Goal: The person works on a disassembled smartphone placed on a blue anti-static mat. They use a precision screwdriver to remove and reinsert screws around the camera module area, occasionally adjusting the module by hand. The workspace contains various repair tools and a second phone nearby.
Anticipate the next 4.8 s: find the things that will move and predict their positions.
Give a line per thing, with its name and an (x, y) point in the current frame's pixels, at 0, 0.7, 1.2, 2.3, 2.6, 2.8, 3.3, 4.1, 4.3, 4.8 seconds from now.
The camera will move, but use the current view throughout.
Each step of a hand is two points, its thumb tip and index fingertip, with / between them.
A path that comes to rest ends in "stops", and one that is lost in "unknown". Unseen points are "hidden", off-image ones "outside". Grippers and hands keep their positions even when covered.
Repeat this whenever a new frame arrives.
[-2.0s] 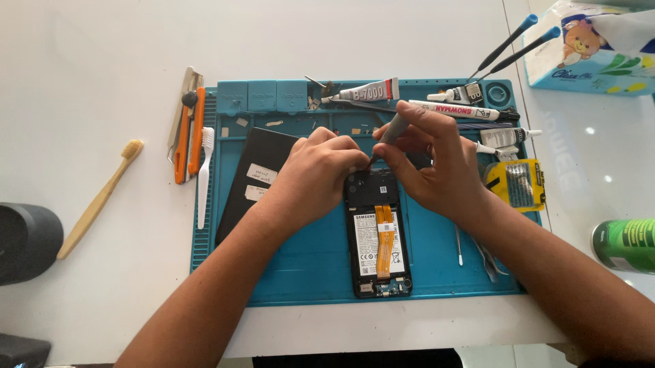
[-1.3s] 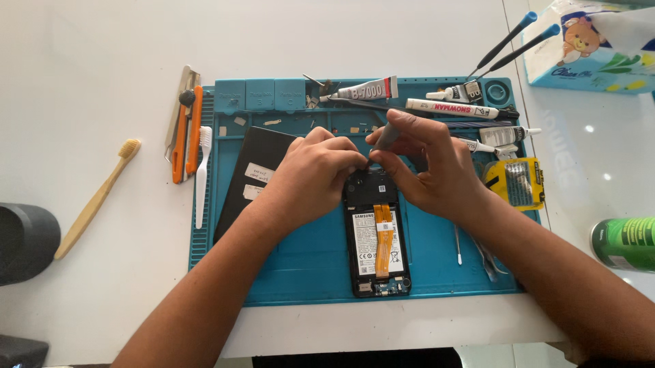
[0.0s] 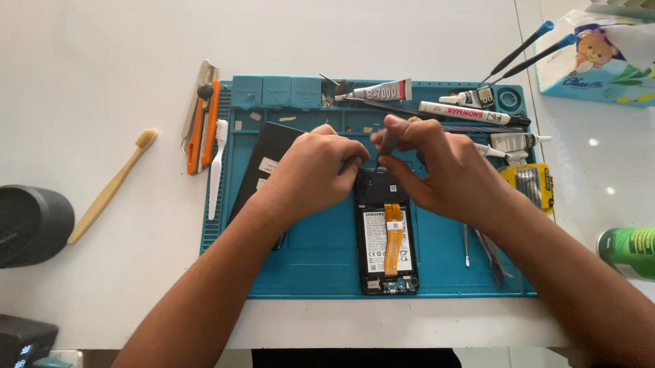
gray precision screwdriver: (388, 143) (395, 140) (391, 144) (391, 144) (394, 140) (395, 139) (506, 126) (497, 164) stops
left hand: (359, 163)/(367, 159) (356, 163)/(368, 160) (356, 163)/(368, 159) (357, 164)/(369, 160) (360, 167)/(370, 159) (363, 170)/(370, 162) (368, 172)/(374, 165) (374, 173)/(378, 163) stops
right hand: (385, 167)/(391, 128) (381, 165)/(405, 123) (375, 167)/(396, 130) (380, 168)/(394, 125) (384, 166)/(400, 119) (384, 165)/(401, 117) (474, 152)/(529, 98) (476, 182)/(511, 144) (476, 181)/(513, 140) (479, 180)/(518, 138)

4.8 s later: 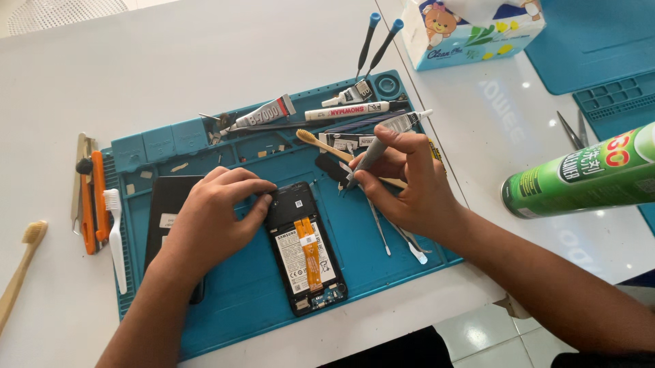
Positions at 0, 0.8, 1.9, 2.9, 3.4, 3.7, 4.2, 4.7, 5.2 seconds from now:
gray precision screwdriver: (367, 158) (271, 161) (261, 162) (243, 163) (244, 165) (246, 167) (246, 169) (240, 177) (235, 178)
left hand: (269, 197)/(274, 185) (247, 213)/(257, 198) (256, 209)/(263, 205) (254, 196)/(262, 199) (242, 201)/(264, 195) (244, 203)/(265, 197) (243, 203)/(265, 197) (235, 202)/(259, 202) (244, 207)/(261, 200)
right hand: (359, 177)/(375, 131) (274, 178)/(275, 120) (266, 180)/(264, 136) (253, 186)/(236, 138) (253, 190)/(238, 141) (256, 191)/(240, 145) (259, 193)/(237, 149) (256, 196)/(228, 157) (243, 198)/(227, 166)

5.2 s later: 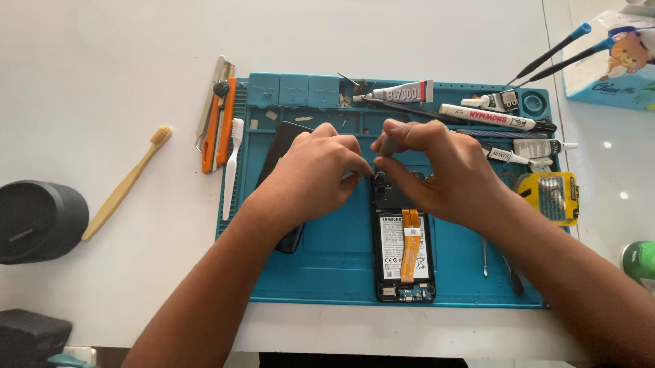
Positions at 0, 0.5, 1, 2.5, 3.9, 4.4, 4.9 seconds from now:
gray precision screwdriver: (387, 146) (377, 149) (376, 153) (389, 145) (384, 147) (431, 120) (503, 180)
left hand: (359, 176)/(373, 175) (350, 171)/(370, 177) (337, 181)/(366, 180) (322, 218)/(374, 188) (317, 216)/(374, 190) (320, 205)/(374, 192) (341, 195)/(372, 189)
right hand: (380, 167)/(392, 132) (380, 172)/(376, 132) (380, 173)/(374, 131) (376, 170)/(390, 131) (377, 171)/(382, 130) (411, 144)/(448, 86) (484, 201)/(532, 155)

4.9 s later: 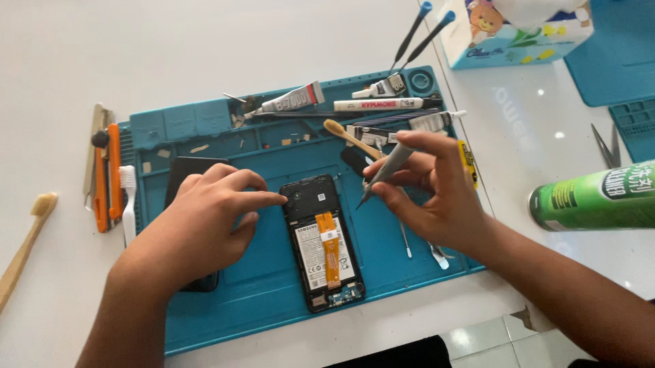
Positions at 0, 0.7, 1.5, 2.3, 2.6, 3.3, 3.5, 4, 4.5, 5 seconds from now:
gray precision screwdriver: (386, 170) (378, 189) (376, 163) (314, 130) (317, 130) (318, 130) (317, 131) (315, 136) (306, 150) (290, 154)
left hand: (254, 218)/(287, 202) (259, 215)/(286, 199) (271, 203)/(284, 194) (279, 197)/(292, 189) (281, 197)/(291, 191) (284, 196)/(292, 190) (284, 195)/(291, 193) (286, 198)/(294, 193) (287, 198)/(292, 196) (274, 197)/(292, 193)
right hand: (379, 192)/(399, 141) (374, 214)/(386, 171) (370, 188)/(392, 137) (315, 146)/(329, 89) (318, 146)/(334, 89) (319, 146)/(334, 89) (319, 147)/(334, 90) (317, 153)/(332, 98) (304, 176)/(319, 123) (292, 182)/(290, 127)

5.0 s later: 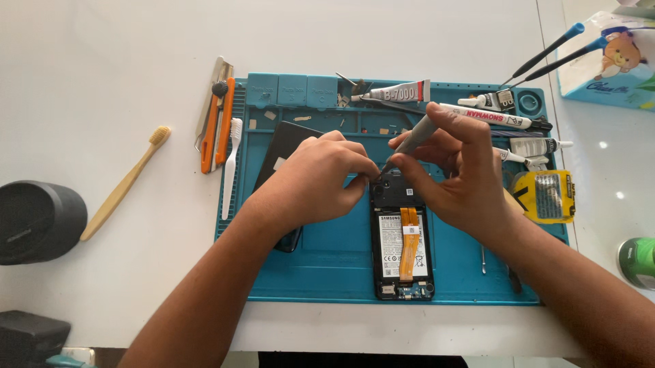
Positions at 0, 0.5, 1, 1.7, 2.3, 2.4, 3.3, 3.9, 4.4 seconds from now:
gray precision screwdriver: (411, 140) (405, 144) (399, 149) (390, 152) (383, 160) stops
left hand: (367, 179)/(381, 180) (364, 181)/(379, 181) (363, 182)/(376, 183) (354, 180)/(376, 168) (336, 173)/(370, 173) (335, 174)/(370, 174) (325, 172)/(367, 175) (327, 172)/(370, 174) (330, 169)/(371, 178)
right hand: (398, 167)/(429, 113) (393, 172)/(420, 117) (388, 176)/(410, 126) (385, 177)/(397, 139) (374, 186)/(383, 142) (377, 186)/(380, 141) (384, 182)/(384, 137) (372, 184)/(387, 147) (379, 184)/(383, 137)

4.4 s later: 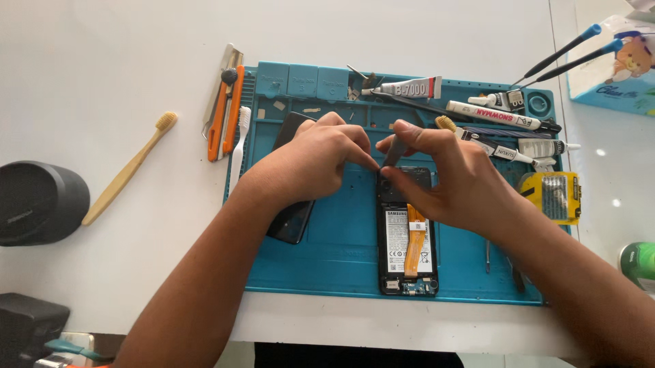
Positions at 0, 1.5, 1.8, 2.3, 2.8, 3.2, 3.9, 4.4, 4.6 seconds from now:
gray precision screwdriver: (394, 152) (510, 142) (503, 145) (498, 146) (513, 138) (449, 142) (432, 154) stops
left hand: (339, 161)/(379, 172) (346, 153)/(374, 170) (349, 157)/(372, 170) (347, 159)/(372, 173) (348, 155)/(373, 170) (353, 164)/(372, 165) (363, 174)/(378, 168) stops
right hand: (390, 177)/(398, 129) (483, 159)/(536, 122) (479, 164)/(527, 125) (473, 165)/(521, 128) (483, 155)/(541, 117) (431, 168)/(472, 117) (419, 179)/(452, 131) stops

